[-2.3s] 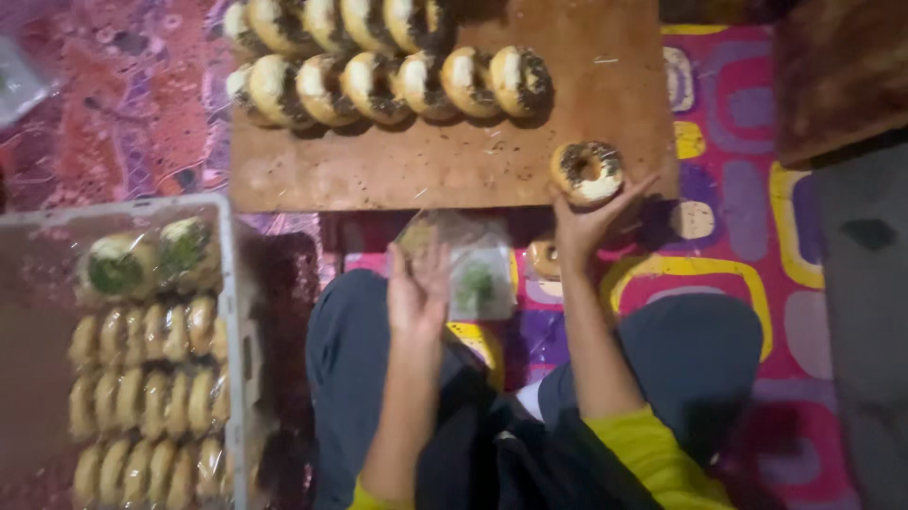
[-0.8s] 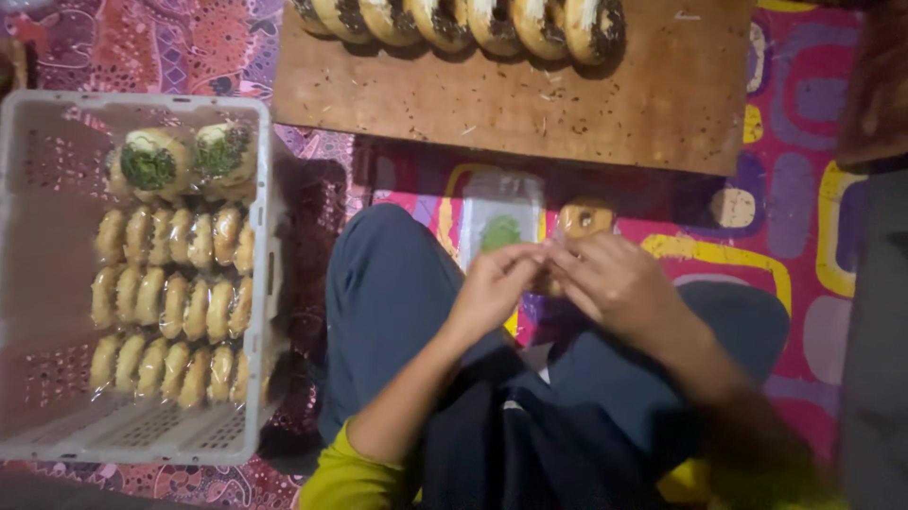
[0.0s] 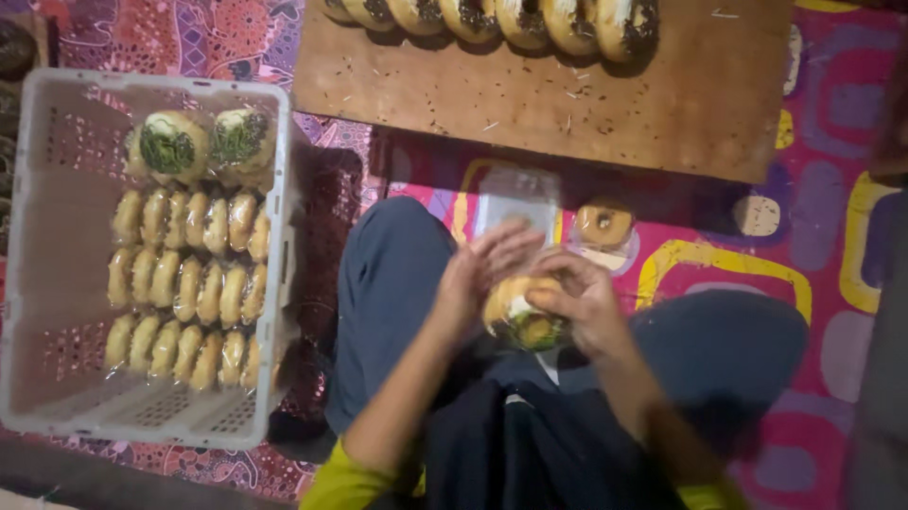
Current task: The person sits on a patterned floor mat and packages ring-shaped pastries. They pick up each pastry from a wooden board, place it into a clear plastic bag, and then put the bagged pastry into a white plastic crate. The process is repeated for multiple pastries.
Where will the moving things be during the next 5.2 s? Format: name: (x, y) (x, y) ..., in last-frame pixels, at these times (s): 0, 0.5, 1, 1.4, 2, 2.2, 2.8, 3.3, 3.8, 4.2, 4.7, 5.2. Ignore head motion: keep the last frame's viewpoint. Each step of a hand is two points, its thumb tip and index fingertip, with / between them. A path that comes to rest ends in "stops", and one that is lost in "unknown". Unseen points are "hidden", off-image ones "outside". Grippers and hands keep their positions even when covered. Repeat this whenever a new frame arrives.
ring pastry with cream and chocolate sprinkles: (526, 310) (413, 260) (606, 216) (540, 268) (13, 154) (83, 140) (69, 126) stops
clear plastic bag with green print: (526, 313) (415, 264) (604, 218) (535, 269) (10, 158) (82, 142) (68, 128) stops
bagged ring pastry: (603, 222) (603, 222) (606, 234) (564, 264) (40, 160) (95, 154) hidden hidden hidden hidden hidden hidden
ring pastry with cream and chocolate sprinkles: (627, 25) (627, 25) (627, 25) (627, 25) (627, 25) (627, 25) (627, 25) (627, 25) (627, 25) (627, 25) (627, 25) (635, 55)
clear plastic bag with green print: hidden hidden hidden hidden hidden hidden hidden hidden hidden (510, 217) (486, 217) (426, 216)
left hand: (480, 230)/(523, 223) (385, 289)/(382, 284) (572, 207)/(577, 193) (509, 286)/(490, 205) (24, 157)/(41, 172) (66, 126)/(51, 141) (145, 136)/(78, 149) (217, 130)/(145, 141) (328, 161)/(290, 140) (483, 237)/(482, 184) (442, 186)/(462, 189) (398, 198)/(424, 186)
right hand: (532, 297)/(532, 278) (462, 263)/(459, 264) (614, 218)/(626, 200) (560, 239)/(528, 234) (501, 293)/(476, 290) (528, 302)/(503, 298) (530, 295)/(508, 288) (563, 302)/(541, 291) (565, 263)/(558, 249) (487, 198)/(499, 189) (500, 260)/(492, 216) (607, 89)/(713, 18)

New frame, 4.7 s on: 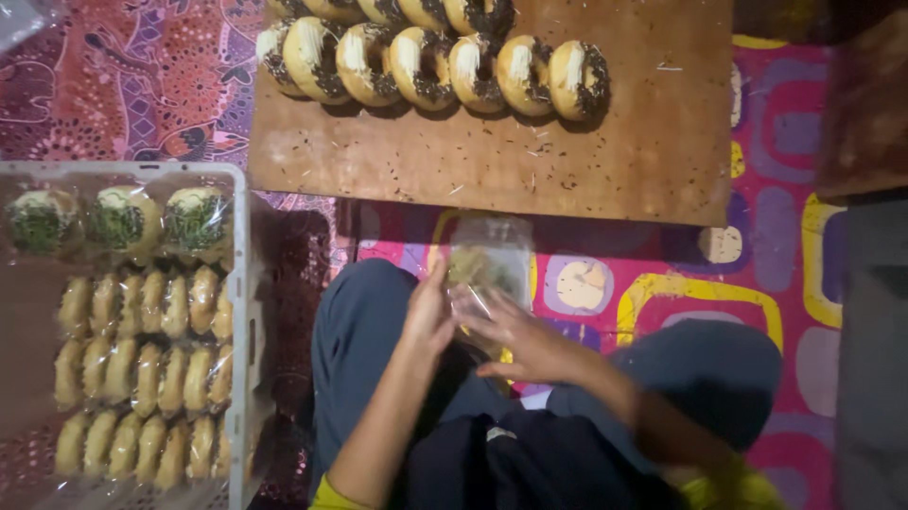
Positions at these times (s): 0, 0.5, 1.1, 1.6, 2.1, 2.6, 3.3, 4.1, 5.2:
ring pastry with cream and chocolate sprinkles: (579, 79) (597, 130) (571, 281) (561, 312) (574, 322) (542, 320) (540, 388) (524, 431) (562, 277)
clear plastic bag with green print: (474, 288) (416, 292) (463, 266) (499, 293) (524, 310) (522, 329) (537, 398) (520, 446) (559, 282)
left hand: (429, 259)/(448, 257) (387, 275)/(411, 260) (423, 256)/(450, 243) (460, 268)/(481, 251) (509, 285)/(517, 253) (511, 288)/(518, 278) (521, 337)/(535, 326) (526, 413)/(554, 390) (472, 311)/(463, 282)
right hand: (490, 332)/(479, 290) (575, 164)/(661, 100) (553, 300)/(681, 240) (544, 339)/(671, 282) (557, 355)/(689, 293) (536, 354)/(634, 270) (572, 328)/(569, 310) (546, 444)/(534, 399) (570, 277)/(588, 262)

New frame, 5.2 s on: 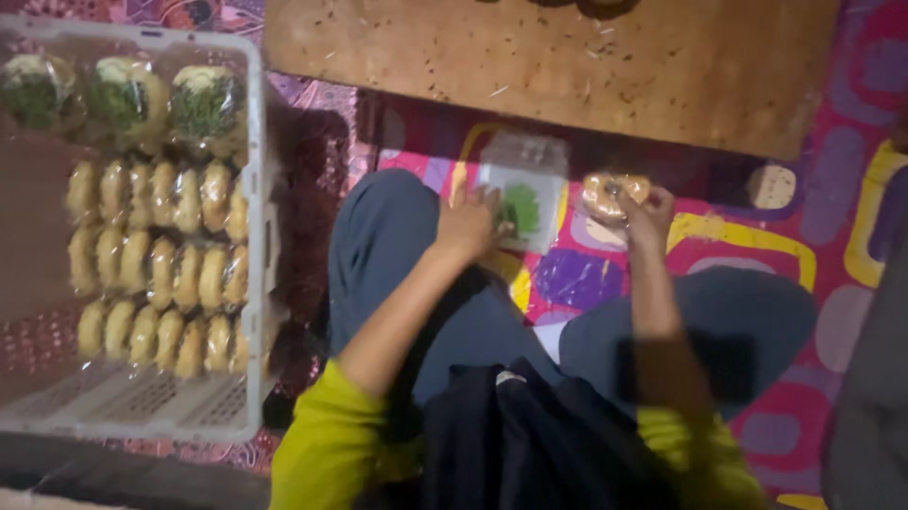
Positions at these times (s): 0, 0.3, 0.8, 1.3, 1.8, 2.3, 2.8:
ring pastry with cream and chocolate sprinkles: (614, 195) (644, 197) stops
clear plastic bag with green print: (611, 200) (634, 197) stops
ring pastry with cream and chocolate sprinkles: outside outside outside outside (664, 108) (568, 212) (597, 251)
clear plastic bag with green print: hidden (533, 190) (507, 188) (438, 173) (480, 164) (545, 186) (581, 228)
left hand: (500, 223)/(493, 189) (501, 194)/(503, 154) (490, 154)/(460, 135) (398, 156)/(425, 137) (432, 152)/(468, 135) (525, 173)/(534, 156) (559, 234)/(528, 179)
right hand: (614, 198)/(636, 184) (527, 173)/(539, 164) (516, 234)/(508, 181) outside (600, 136)/(747, 122) (546, 254)/(683, 162) (628, 235)/(620, 213)

